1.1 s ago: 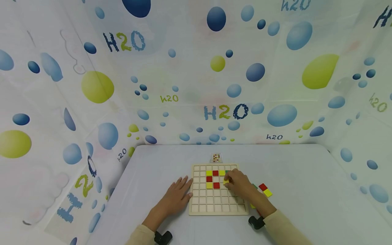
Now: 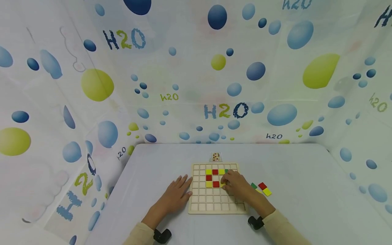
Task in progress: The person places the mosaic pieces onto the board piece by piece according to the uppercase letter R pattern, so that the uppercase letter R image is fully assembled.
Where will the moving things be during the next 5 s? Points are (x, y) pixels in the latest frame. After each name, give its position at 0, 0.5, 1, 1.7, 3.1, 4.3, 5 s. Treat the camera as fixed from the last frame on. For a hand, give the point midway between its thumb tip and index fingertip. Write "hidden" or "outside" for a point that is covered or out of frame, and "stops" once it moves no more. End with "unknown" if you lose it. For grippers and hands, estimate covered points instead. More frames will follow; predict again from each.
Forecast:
green quarter-circle tile: (254, 186) (254, 186) (252, 182) (252, 182) (234, 181) (229, 184) (230, 183)
right hand: (217, 186) (242, 182) (244, 183) (245, 184) (226, 183) (224, 186) (245, 181)

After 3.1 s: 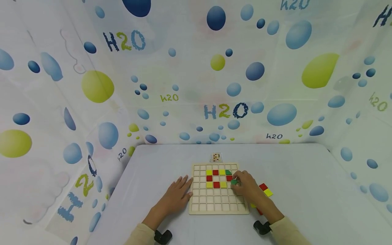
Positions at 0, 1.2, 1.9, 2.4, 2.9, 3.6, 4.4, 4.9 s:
red square tile: (263, 186) (263, 186) (263, 185) (263, 183) (261, 182) (249, 179) (216, 185) (209, 191)
right hand: (227, 184) (225, 186) (245, 182) (256, 185) (255, 184) (243, 181) (210, 186) (203, 194)

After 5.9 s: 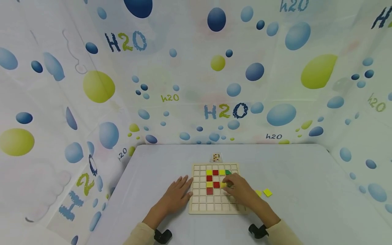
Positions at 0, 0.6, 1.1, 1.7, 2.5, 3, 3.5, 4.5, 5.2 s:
yellow square tile: (268, 193) (268, 191) (265, 187) (243, 182) (219, 188) (216, 191) stops
right hand: (218, 186) (261, 191) (260, 189) (238, 183) (213, 190) (211, 194) stops

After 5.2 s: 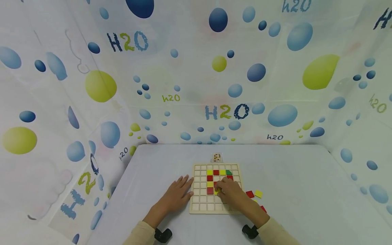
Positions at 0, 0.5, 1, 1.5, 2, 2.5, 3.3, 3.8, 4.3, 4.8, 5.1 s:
yellow square tile: (258, 194) hidden hidden hidden (258, 193) (259, 190) (243, 182) (214, 193) (210, 198) stops
right hand: (211, 194) (224, 190) (244, 192) (244, 191) (249, 192) (253, 191) (238, 184) (208, 196) (205, 201) (205, 202) (213, 195)

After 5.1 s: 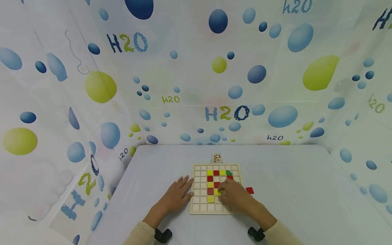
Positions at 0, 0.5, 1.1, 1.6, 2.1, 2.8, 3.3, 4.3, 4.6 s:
red square tile: (250, 191) (250, 191) (249, 189) (246, 188) (229, 195) (224, 199) stops
right hand: (213, 196) (244, 185) (242, 191) (239, 189) (222, 196) (218, 202) (220, 202) (252, 206) (257, 207)

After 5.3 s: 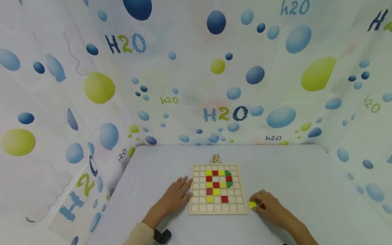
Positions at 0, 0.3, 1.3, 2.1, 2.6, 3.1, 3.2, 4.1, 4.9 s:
yellow square tile: (252, 204) (252, 199) (212, 205) (210, 207) (210, 207) (210, 207) (210, 207) (210, 206) (216, 200)
right hand: (245, 206) (246, 201) (206, 208) (204, 211) (214, 206) (236, 198) (235, 198) (205, 209) (211, 204)

